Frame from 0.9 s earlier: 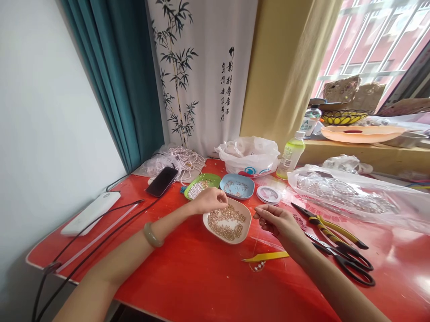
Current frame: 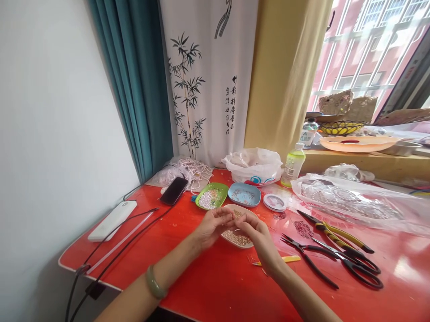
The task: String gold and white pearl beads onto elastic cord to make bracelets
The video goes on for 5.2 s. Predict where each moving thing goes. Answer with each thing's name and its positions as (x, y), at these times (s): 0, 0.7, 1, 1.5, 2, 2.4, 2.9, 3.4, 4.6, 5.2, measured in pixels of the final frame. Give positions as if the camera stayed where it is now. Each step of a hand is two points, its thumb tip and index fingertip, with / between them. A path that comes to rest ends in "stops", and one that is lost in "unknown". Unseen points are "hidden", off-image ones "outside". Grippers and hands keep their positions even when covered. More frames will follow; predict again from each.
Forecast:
elastic cord strung with pearl and gold beads: (251, 261) (252, 263) (251, 262) (270, 273) stops
left hand: (233, 216)/(232, 214) (235, 219)/(235, 216) (236, 219)/(236, 215) (227, 218)/(231, 217) (222, 226)/(228, 225) (212, 205)/(217, 204) (199, 196)/(204, 196) (205, 198)/(208, 198) (210, 198)/(212, 198) (222, 197)/(223, 197)
right hand: (236, 220)/(237, 228) (239, 222)/(241, 230) (238, 221)/(240, 229) (242, 215)/(240, 222) (244, 213)/(243, 218) stops

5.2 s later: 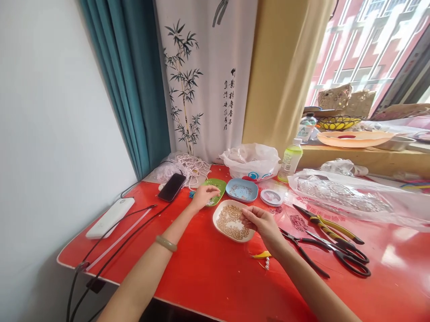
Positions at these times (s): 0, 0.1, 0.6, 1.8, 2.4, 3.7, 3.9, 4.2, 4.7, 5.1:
left hand: (220, 193)/(221, 193) (226, 193)/(228, 192) (238, 202)/(237, 199) (242, 208)/(242, 205) (241, 205)/(241, 205) (242, 207)/(239, 210) (241, 208)/(237, 211) (237, 204)/(235, 207) (237, 220)/(239, 219) (238, 223)/(238, 223)

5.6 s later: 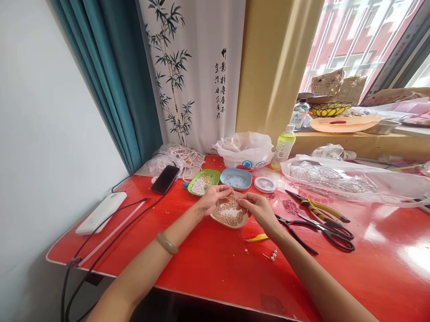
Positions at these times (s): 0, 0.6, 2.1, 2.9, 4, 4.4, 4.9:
left hand: (233, 191)/(233, 194) (234, 194)/(233, 193) (203, 183)/(206, 183) (222, 185)/(223, 184) (232, 194)/(232, 192) stops
right hand: (238, 201)/(239, 207) (237, 201)/(239, 208) (241, 193)/(239, 197) (237, 196)/(237, 201) (234, 201)/(235, 209) stops

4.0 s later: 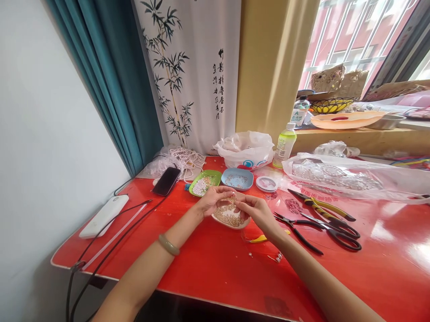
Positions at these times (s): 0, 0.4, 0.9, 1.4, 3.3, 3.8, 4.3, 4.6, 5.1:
left hand: (233, 194)/(234, 193) (233, 194)/(234, 193) (233, 194)/(233, 193) (233, 195)/(234, 194) (229, 182)/(234, 186) unknown
right hand: (235, 202)/(237, 210) (236, 201)/(237, 208) (236, 202)/(237, 209) (235, 202)/(236, 209) (239, 198)/(239, 204) (242, 197)/(240, 201) stops

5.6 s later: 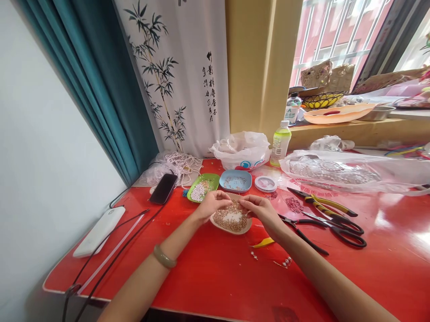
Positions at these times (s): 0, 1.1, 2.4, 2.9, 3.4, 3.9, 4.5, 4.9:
left hand: (232, 203)/(231, 202) (232, 204)/(233, 201) (223, 196)/(224, 190) (203, 196)/(206, 195) (202, 196)/(204, 195) (223, 196)/(224, 193) (231, 202)/(229, 198) (231, 203)/(229, 199)
right hand: (240, 201)/(240, 207) (235, 210)/(236, 217) (234, 206)/(234, 210) (232, 206)/(232, 210) (232, 208)/(233, 212) (234, 206)/(233, 211) (233, 209)/(235, 217) (233, 209)/(235, 219)

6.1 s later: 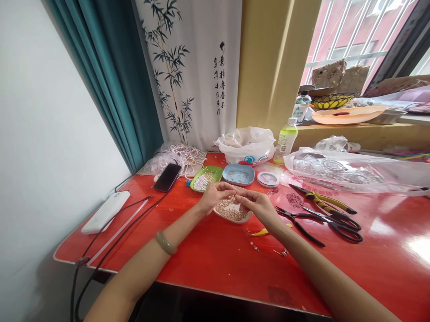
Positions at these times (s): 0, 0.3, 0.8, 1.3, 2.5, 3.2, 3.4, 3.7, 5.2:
left hand: (236, 191)/(236, 192) (237, 192)/(235, 193) (234, 205)/(236, 205) (233, 204)/(235, 205) (236, 191)/(236, 192) (236, 192)/(236, 194) (236, 193)/(235, 194) (236, 193)/(235, 192) (203, 187)/(204, 186)

